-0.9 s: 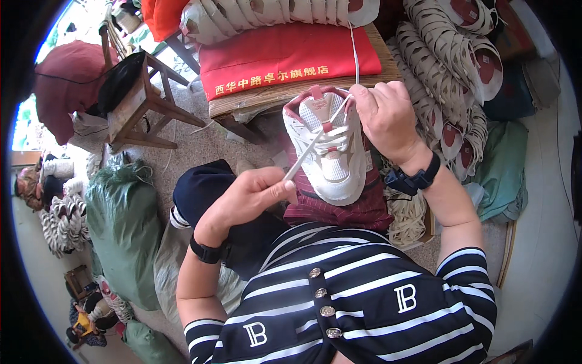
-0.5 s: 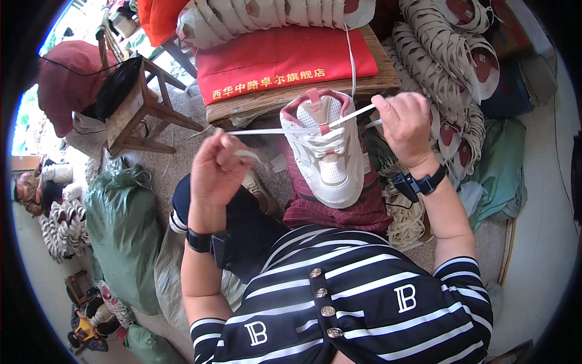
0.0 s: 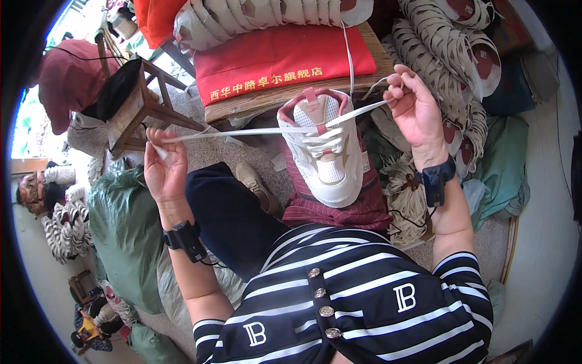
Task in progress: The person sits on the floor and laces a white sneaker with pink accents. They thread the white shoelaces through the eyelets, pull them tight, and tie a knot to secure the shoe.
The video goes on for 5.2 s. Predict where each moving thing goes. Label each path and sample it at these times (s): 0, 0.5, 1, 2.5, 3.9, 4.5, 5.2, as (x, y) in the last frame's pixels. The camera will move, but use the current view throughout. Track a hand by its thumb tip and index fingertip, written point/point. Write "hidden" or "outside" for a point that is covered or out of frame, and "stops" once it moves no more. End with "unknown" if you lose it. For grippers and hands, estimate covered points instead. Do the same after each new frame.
left hand: (148, 143)/(147, 130) (129, 149)/(135, 136) (256, 131)/(254, 121) (282, 137)/(291, 137) (294, 133)/(294, 122) (297, 124)/(295, 131) (298, 45)/(306, 47)
right hand: (406, 77)/(395, 68) (462, 86)/(456, 77) (461, 75)/(455, 67) (347, 123)/(347, 130) (357, 132)/(361, 126) (350, 123)/(348, 111) (318, 80)/(310, 86)

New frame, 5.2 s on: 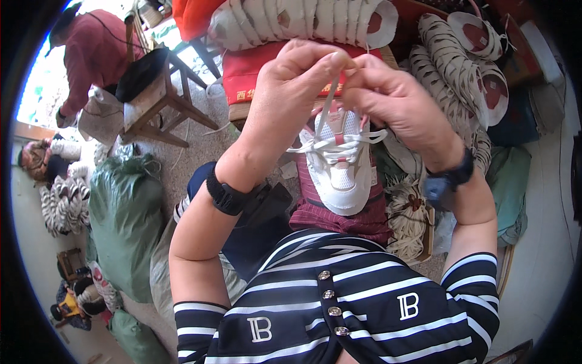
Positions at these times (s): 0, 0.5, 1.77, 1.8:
white shoelace: (334, 138) (348, 142) (337, 146) (336, 146)
left hand: (333, 61)/(338, 64) (342, 105)/(348, 109) (296, 138)/(296, 146) (296, 140)/(296, 147)
right hand: (346, 94)/(338, 99) (336, 82)/(327, 84) (367, 133)/(367, 128) (367, 133)/(365, 127)

